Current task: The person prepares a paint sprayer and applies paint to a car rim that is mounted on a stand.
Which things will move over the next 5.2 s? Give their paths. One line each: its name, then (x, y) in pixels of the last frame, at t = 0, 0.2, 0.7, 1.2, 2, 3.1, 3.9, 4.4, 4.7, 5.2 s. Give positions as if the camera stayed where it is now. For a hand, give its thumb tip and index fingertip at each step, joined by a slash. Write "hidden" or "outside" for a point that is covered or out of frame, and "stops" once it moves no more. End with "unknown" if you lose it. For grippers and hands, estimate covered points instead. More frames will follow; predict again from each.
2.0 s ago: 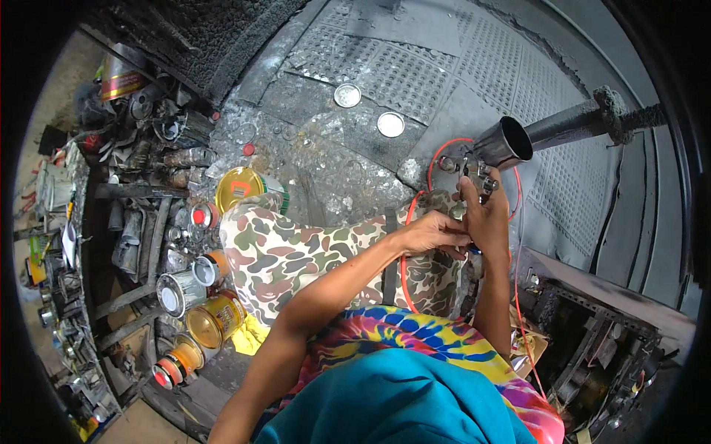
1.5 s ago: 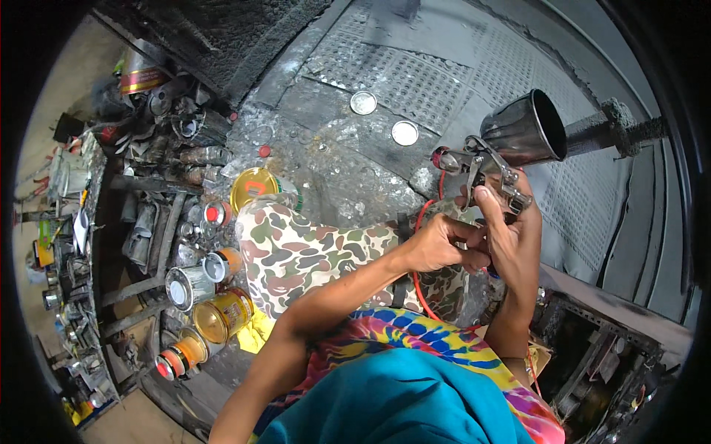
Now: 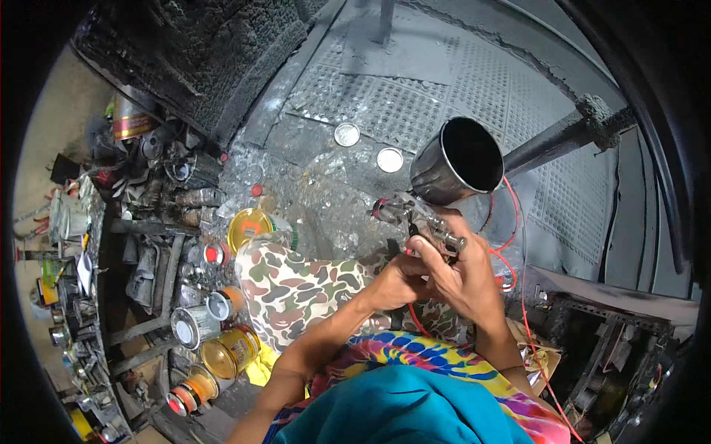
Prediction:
metal paint spray gun with cup and red hose: (435, 202) (441, 203) (443, 192) (439, 193) (399, 173) (297, 68) hidden hidden hidden hidden
black and silver car wheel rim: hidden hidden hidden hidden (625, 57) (625, 57) (625, 57) outside outside outside
left hand: (441, 293)/(450, 274) (442, 291)/(451, 276) (444, 283)/(451, 276) (444, 280)/(449, 275) (360, 126)/(366, 145) (276, 44)/(272, 53) unknown
right hand: (420, 243)/(428, 223) (422, 243)/(431, 222) (427, 226)/(433, 212) (423, 223)/(432, 208) (391, 218)/(394, 184) (279, 97)/(291, 84) unknown

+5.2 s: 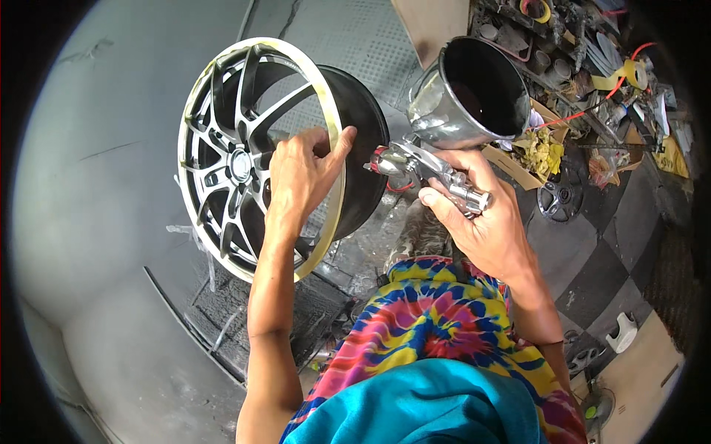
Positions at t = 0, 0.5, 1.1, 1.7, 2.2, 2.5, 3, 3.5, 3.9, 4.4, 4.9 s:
metal paint spray gun with cup and red hose: (441, 150) (479, 158) (504, 150) (550, 121) (494, 158) (428, 189) (423, 194) (423, 199) (425, 198) (496, 155) (508, 151)
black and silver car wheel rim: (278, 158) (278, 167) (279, 170) (281, 176) (279, 176) (280, 177) (281, 179) stops
left hand: (351, 136)/(329, 151) (342, 195)/(321, 194) (346, 202)/(328, 209) (349, 209)/(330, 217) (324, 183)/(328, 190) (319, 183)/(332, 183) (320, 183)/(334, 185) (320, 182)/(334, 186) (320, 182)/(335, 186) (324, 189)/(337, 190) (484, 260)/(493, 240)
right hand: (427, 195)/(434, 162) (460, 197)/(470, 172) (480, 179)/(492, 162) (522, 145)/(535, 131) (473, 196)/(487, 173) (417, 232)/(426, 200) (411, 235)/(420, 203) (411, 241)/(418, 209) (412, 238)/(422, 206) (471, 185)/(486, 168) (481, 184)/(494, 165)

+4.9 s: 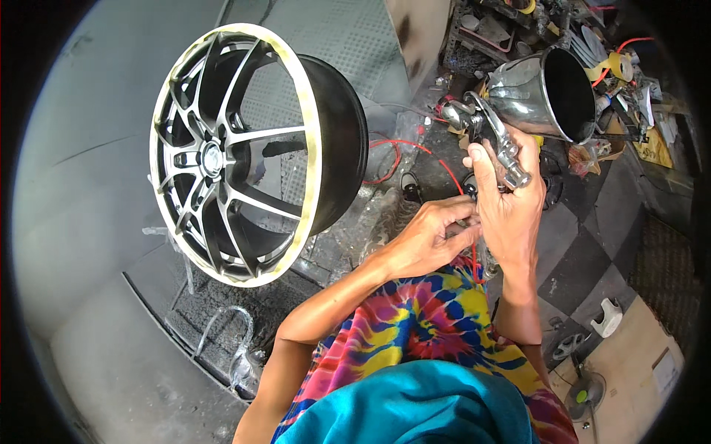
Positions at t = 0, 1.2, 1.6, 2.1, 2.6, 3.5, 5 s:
metal paint spray gun with cup and red hose: (502, 118) (515, 108) (525, 93) (532, 88) (552, 73) (428, 132) (410, 140)
left hand: (479, 236)/(488, 214) (492, 208)/(497, 207) (499, 202)/(500, 202) (501, 201)/(503, 197) (510, 194)/(514, 185) (291, 130)/(312, 134) (289, 128)/(313, 135)
right hand: (476, 149)/(489, 131) (489, 131)/(502, 117) (500, 117)/(513, 104) (504, 114)/(517, 101) (529, 96)/(540, 83) (415, 178)/(421, 148) (396, 186)/(406, 155)

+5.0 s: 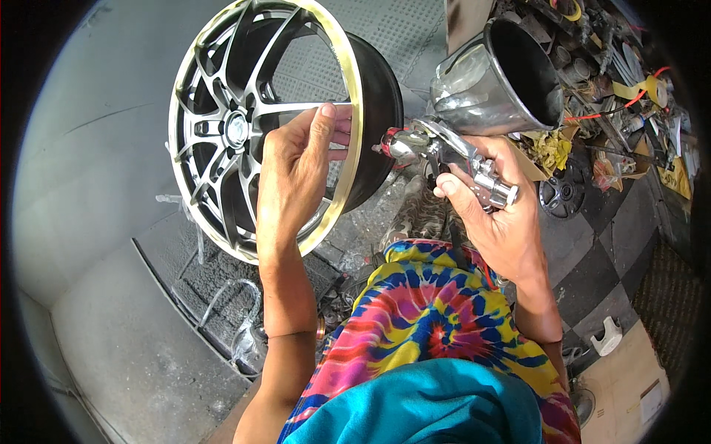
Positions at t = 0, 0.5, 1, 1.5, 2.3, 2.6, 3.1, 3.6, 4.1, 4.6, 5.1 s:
metal paint spray gun with cup and red hose: (460, 133) (469, 113) (478, 100) (473, 115) (470, 138) (461, 147) (455, 142) (463, 127) (466, 126) (456, 147) (451, 161)
right hand: (441, 180)/(453, 148) (454, 158)/(464, 129) (461, 141)/(473, 110) (456, 156)/(467, 125) (453, 185)/(463, 154) (448, 195)/(458, 163) (441, 190)/(448, 158) (445, 173)/(458, 143) (453, 168)/(462, 138) (441, 195)/(451, 162) (439, 206)/(447, 174)

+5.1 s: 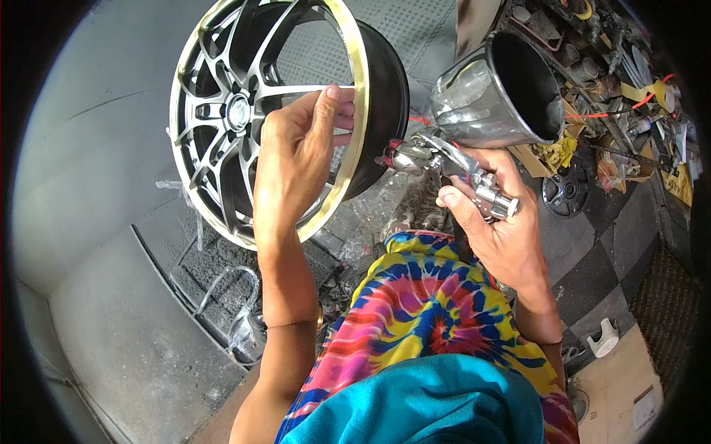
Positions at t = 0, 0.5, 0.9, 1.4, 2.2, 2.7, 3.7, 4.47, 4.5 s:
metal paint spray gun with cup and red hose: (460, 147) (468, 137) (461, 143) (449, 160) (471, 138) (471, 133) (451, 159) (479, 138) (480, 136)
left hand: (335, 87)/(352, 98) (334, 103)/(351, 126) (337, 101)/(352, 127) (337, 100)/(353, 125) (338, 100)/(352, 125) (337, 87)/(354, 114) (343, 75)/(355, 96) (344, 111)/(355, 133) (344, 111)/(356, 133)
right hand: (446, 192)/(455, 159) (452, 183)/(461, 148) (446, 189)/(456, 157) (435, 207)/(443, 174) (455, 184)/(464, 154) (457, 175)/(468, 146) (436, 207)/(445, 174) (460, 182)/(470, 153) (462, 180)/(471, 152)

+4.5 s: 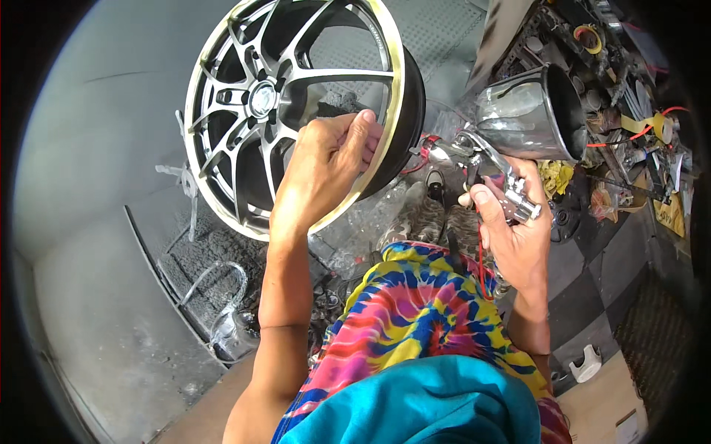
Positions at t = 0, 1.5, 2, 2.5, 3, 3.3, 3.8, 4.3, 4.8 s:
metal paint spray gun with cup and red hose: (492, 152) (475, 168) (486, 155) (496, 138) (492, 144) (485, 152) (476, 161) (480, 159) (498, 134)
black and silver car wheel rim: (300, 107) (312, 105) (312, 105) (313, 105) (315, 105) (314, 106) (314, 106) (316, 104) (320, 104)
left hand: (371, 114)/(376, 137) (371, 102)/(381, 125) (372, 104)/(381, 125) (373, 103)/(382, 126) (375, 95)/(383, 120) (374, 88)/(383, 113) (376, 82)/(385, 105) (372, 85)/(379, 101) (366, 112)/(376, 135)
right hand: (473, 190)/(482, 166) (455, 208)/(465, 180) (470, 190)/(481, 168) (480, 174)/(488, 150) (478, 177)/(489, 153) (469, 187)/(481, 162) (459, 197)/(470, 170) (463, 196)/(472, 174) (482, 166)/(492, 139)

